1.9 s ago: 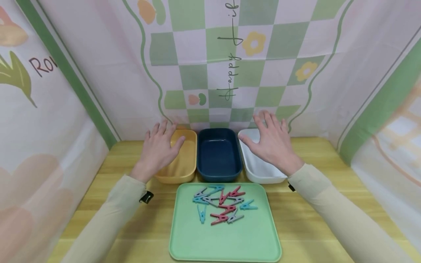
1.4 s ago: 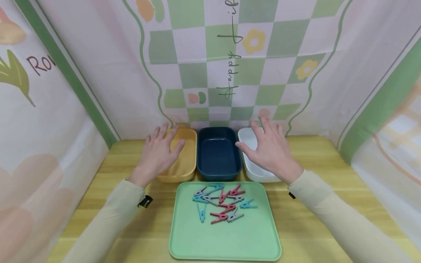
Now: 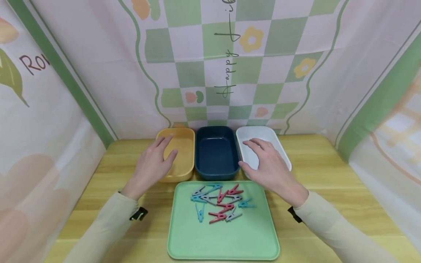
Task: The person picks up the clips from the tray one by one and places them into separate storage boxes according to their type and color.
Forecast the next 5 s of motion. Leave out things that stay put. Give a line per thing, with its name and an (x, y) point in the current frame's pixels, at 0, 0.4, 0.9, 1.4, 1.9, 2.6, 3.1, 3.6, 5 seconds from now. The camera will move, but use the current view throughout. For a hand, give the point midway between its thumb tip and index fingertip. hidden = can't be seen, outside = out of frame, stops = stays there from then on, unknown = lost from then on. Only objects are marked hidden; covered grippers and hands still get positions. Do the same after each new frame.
left hand: (184, 143) (180, 147) (169, 152) (162, 162) (161, 165) (163, 166) (161, 170) (162, 171) (163, 175)
right hand: (251, 152) (249, 160) (245, 179) (244, 198) (245, 206) (247, 215) (247, 215) (247, 217) (245, 215)

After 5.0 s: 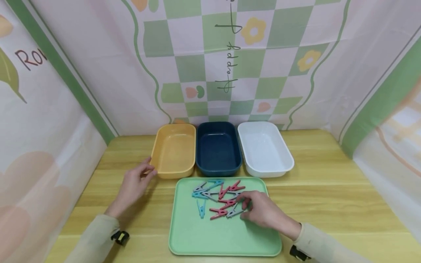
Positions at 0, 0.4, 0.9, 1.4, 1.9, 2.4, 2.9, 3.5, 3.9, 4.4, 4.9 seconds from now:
gray clothespin: (234, 213) (234, 213) (234, 213) (233, 213) (234, 214) (233, 214) (235, 213) (237, 213) (235, 208) (232, 198) (227, 188)
right hand: (247, 211) (247, 211) (248, 211) (247, 211) (247, 211) (247, 212) (249, 213) (251, 210) (250, 206) (247, 196) (241, 185)

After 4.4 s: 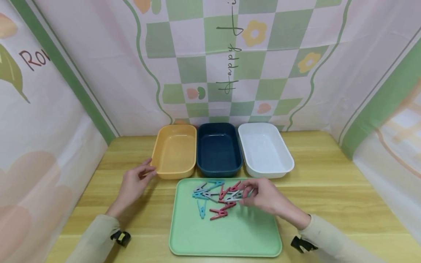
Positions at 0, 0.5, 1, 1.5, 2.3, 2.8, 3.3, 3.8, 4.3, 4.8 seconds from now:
gray clothespin: (233, 199) (227, 188) (215, 169) (205, 158) (187, 151) (179, 152) (175, 150) (172, 151) (170, 152) (168, 154)
right hand: (247, 197) (241, 186) (231, 168) (221, 157) (202, 149) (193, 150) (189, 149) (186, 150) (182, 151) (180, 152)

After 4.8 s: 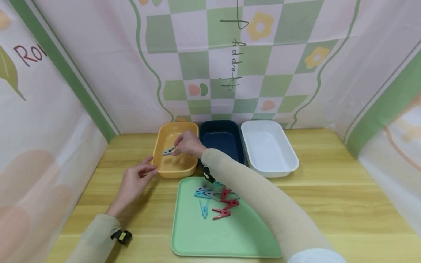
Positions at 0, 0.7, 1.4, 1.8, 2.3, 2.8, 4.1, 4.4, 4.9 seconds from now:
gray clothespin: (170, 152) (176, 159) stops
right hand: (182, 150) (185, 148) (199, 147) (210, 159) (226, 178) (242, 185) (249, 200) (249, 201) (246, 208)

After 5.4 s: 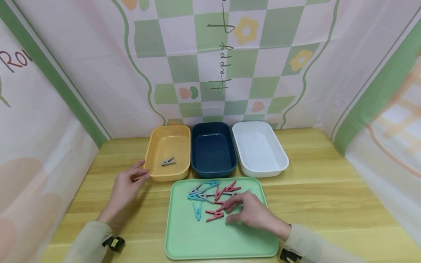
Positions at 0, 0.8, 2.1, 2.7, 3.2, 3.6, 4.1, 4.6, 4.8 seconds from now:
red clothespin: (215, 215) (215, 215) (215, 216) (216, 216) (218, 202) (218, 190) (214, 173) (209, 159) (206, 155)
right hand: (233, 214) (232, 217) (231, 219) (231, 217) (234, 203) (235, 191) (231, 175) (225, 162) (222, 158)

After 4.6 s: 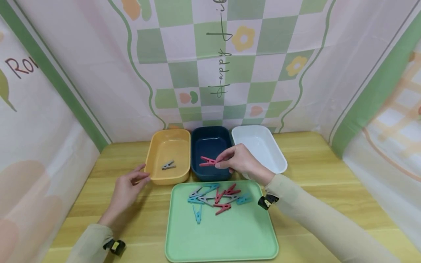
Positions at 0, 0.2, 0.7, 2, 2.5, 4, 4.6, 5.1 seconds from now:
red clothespin: (209, 161) (206, 158) (203, 153) (205, 152) (207, 159) stops
right hand: (224, 165) (222, 161) (217, 154) (218, 154) (221, 150) (248, 197) (256, 199) (256, 199)

